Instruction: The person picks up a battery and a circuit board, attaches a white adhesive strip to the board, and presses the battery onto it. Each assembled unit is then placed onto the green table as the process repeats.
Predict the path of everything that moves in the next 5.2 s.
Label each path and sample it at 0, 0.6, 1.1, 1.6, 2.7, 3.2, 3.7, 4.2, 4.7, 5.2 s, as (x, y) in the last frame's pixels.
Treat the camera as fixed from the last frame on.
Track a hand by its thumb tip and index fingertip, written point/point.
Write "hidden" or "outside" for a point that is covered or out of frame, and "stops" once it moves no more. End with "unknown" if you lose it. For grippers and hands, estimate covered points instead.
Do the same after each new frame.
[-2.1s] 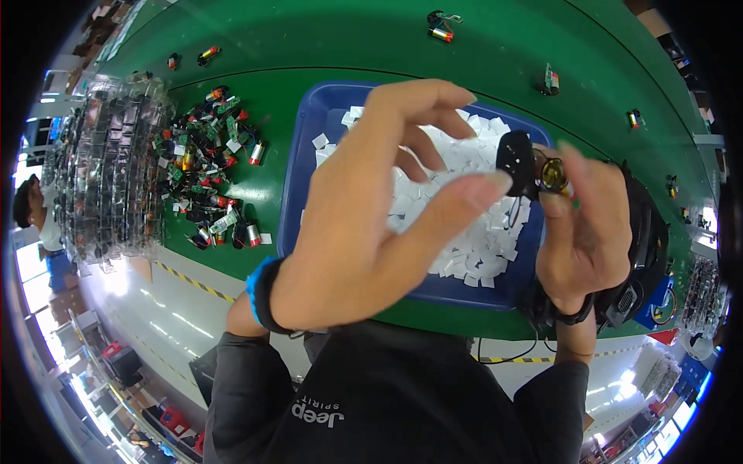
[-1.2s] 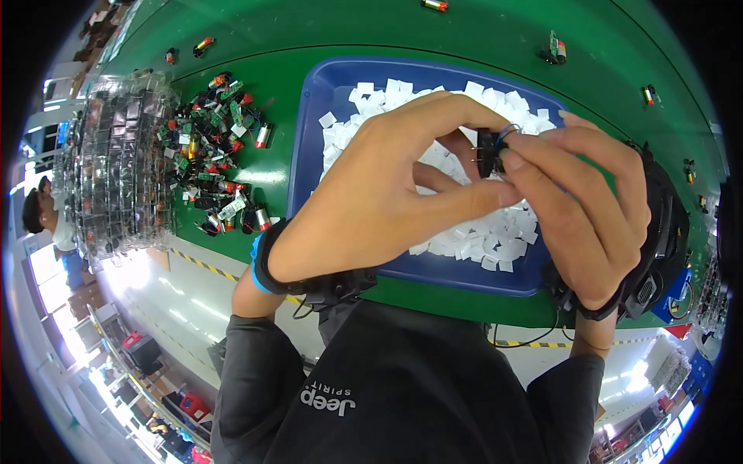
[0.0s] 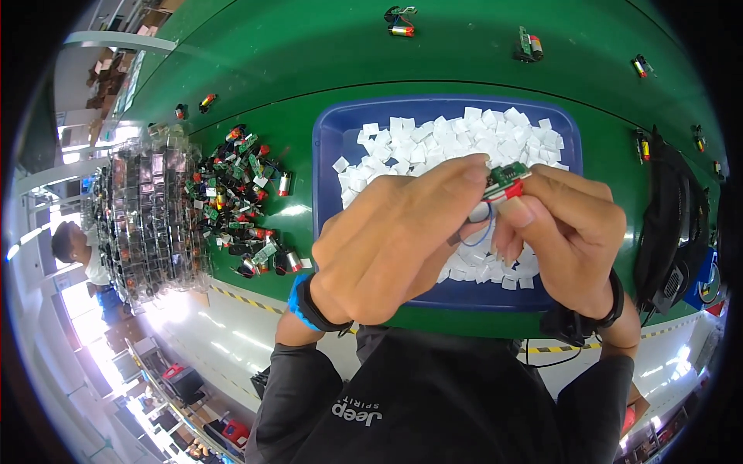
battery and circuit board unit: (497, 189) (494, 211) (258, 69) stops
battery and circuit board unit: (401, 22) (401, 22) (401, 22) (423, 72) (393, 243) (417, 159) (401, 195) (382, 225) (378, 207) (380, 215)
left hand: (446, 199)/(470, 170) (480, 221)/(482, 193) (354, 28)/(343, 21) (422, 86)/(427, 35) (418, 259)/(434, 229) (441, 207)/(443, 173) (425, 204)/(430, 185) (419, 193)/(437, 204) (420, 198)/(446, 176) (431, 228)/(456, 195)
right hand: (501, 205)/(496, 203) (496, 188)/(501, 169) (514, 170)/(515, 138) (514, 157)/(521, 124) (479, 241)/(468, 246) (523, 167)/(523, 146) (463, 201)/(459, 155) (465, 217)/(453, 201) (461, 215)/(443, 194) (465, 214)/(455, 198)

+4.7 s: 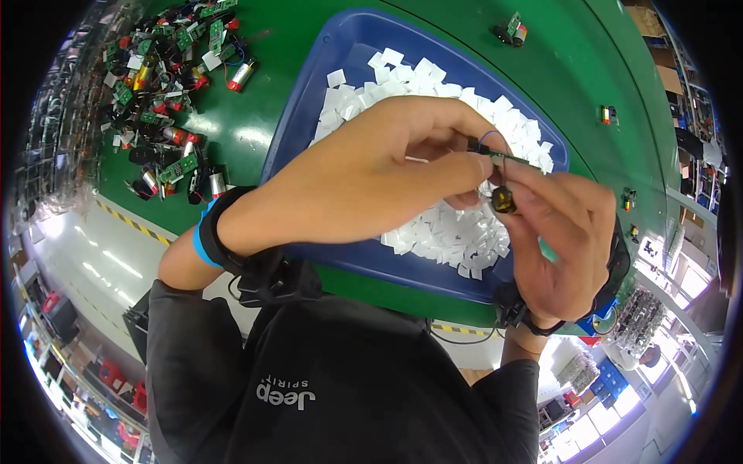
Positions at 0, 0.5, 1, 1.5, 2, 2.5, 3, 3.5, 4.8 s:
battery and circuit board unit: (497, 176) (481, 183) (546, 179) (553, 194) (574, 202) (609, 208) (566, 50) outside outside
battery and circuit board unit: (512, 31) (512, 31) (512, 31) (512, 31) (512, 31) (512, 31) outside (477, 87) (471, 120)
left hand: (474, 169)/(498, 158) (460, 204)/(493, 180) (492, 197)/(509, 138) (466, 199)/(498, 145) (454, 197)/(504, 158) (510, 185)/(538, 148) outside (516, 89)/(548, 82) (478, 203)/(504, 175)
right hand: (494, 203)/(518, 183) (499, 204)/(519, 191) (516, 215)/(557, 184) (494, 231)/(532, 192) (509, 210)/(552, 151) (532, 208)/(536, 129) (493, 237)/(519, 177) (540, 165)/(568, 139) (557, 203)/(577, 182)

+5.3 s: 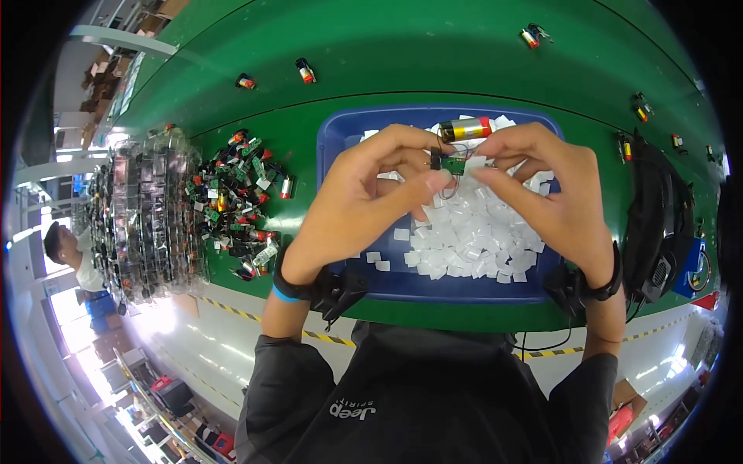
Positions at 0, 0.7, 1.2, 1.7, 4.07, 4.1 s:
battery and circuit board unit: (460, 144) (445, 147) (438, 149) (433, 178) (401, 179) (402, 178)
left hand: (438, 180)/(443, 152) (434, 196)/(432, 155) (424, 178)/(416, 150) (435, 194)/(434, 171) (435, 206)/(437, 151) (435, 206)/(437, 151)
right hand: (483, 179)/(485, 151) (473, 171)/(476, 153) (486, 177)/(486, 166) (464, 184)/(451, 149) (479, 217)/(488, 184) (477, 216)/(484, 185)

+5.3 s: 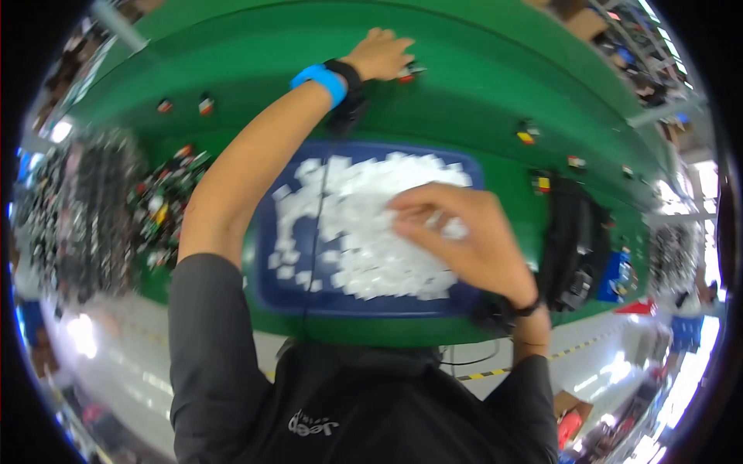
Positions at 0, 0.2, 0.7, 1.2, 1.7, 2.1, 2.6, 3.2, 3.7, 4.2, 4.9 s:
battery and circuit board unit: (407, 72) (406, 79) (453, 158) (428, 172) (426, 168) (422, 172) (392, 175) (402, 199) (398, 199) (395, 205) (400, 193)
left hand: (406, 61)/(405, 42) (398, 82)/(400, 65) (393, 191)/(402, 142) (383, 212)/(401, 176) (359, 208)/(388, 211) (380, 205)/(379, 172) (370, 190)/(367, 179) (367, 206)/(374, 201) (369, 194)/(384, 182) (375, 237)/(393, 200) (387, 223)/(386, 179)
right hand: (402, 228)/(397, 207) (407, 215)/(408, 197) (435, 182)/(441, 165) (425, 206)/(425, 193) (421, 199)/(422, 174) (420, 197)/(423, 185) (424, 186)/(421, 158) (410, 223)/(411, 199) (413, 227)/(416, 212) (426, 230)/(426, 213) (410, 226)/(417, 197)

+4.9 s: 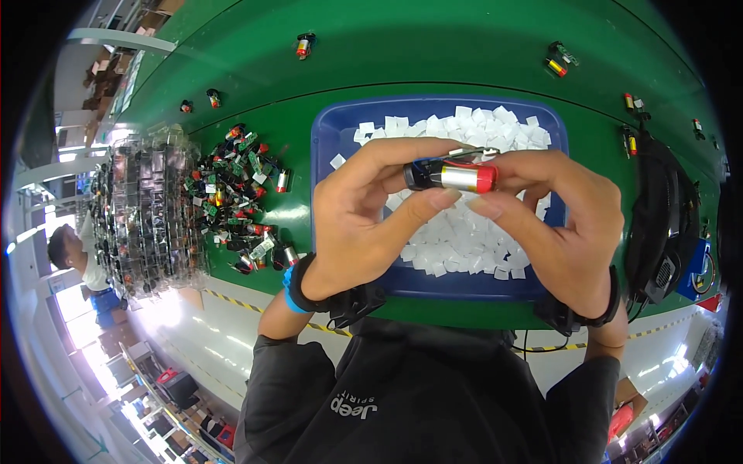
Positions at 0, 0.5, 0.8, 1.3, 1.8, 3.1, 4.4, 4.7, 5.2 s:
battery and circuit board unit: (453, 173) (461, 178) (465, 181) (411, 104) (248, 99) stops
battery and circuit board unit: hidden hidden hidden hidden hidden (406, 183) (444, 135) (449, 138) (465, 158)
left hand: (448, 202)/(444, 146) (450, 207)/(446, 151) (451, 204)/(451, 158) (429, 115)/(414, 90) (269, 166)/(267, 144) (380, 173)/(382, 143) (453, 176)/(446, 145) (456, 181)/(447, 144) (454, 176)/(454, 155)
right hand: (477, 206)/(485, 169) (477, 199)/(481, 178) (478, 196)/(476, 183) (458, 215)/(463, 161) (477, 219)/(470, 174) (434, 239)/(427, 178) (489, 166)/(497, 153) (487, 157)/(490, 148) (490, 151)/(487, 124)

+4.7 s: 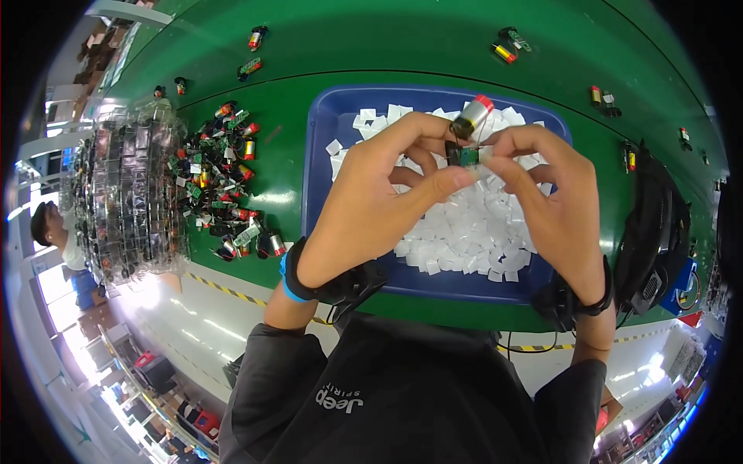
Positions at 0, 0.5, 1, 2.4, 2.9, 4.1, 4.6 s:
battery and circuit board unit: (469, 135) (486, 159) (469, 185) (489, 161) (481, 172) (375, 15) (375, 15)
battery and circuit board unit: (510, 45) (510, 45) (510, 45) (510, 45) (510, 45) (508, 79) (501, 169)
left hand: (465, 179)/(458, 140) (464, 173)/(465, 152) (440, 163)/(457, 164) (467, 190)/(464, 135) (459, 187)/(470, 150) (477, 87)/(472, 43) (460, 181)/(481, 138)
right hand: (498, 158)/(502, 148) (504, 152)/(505, 125) (491, 191)/(498, 179) (500, 183)/(501, 172) (497, 170)/(480, 195) (530, 136)/(538, 107) (504, 191)/(509, 172)

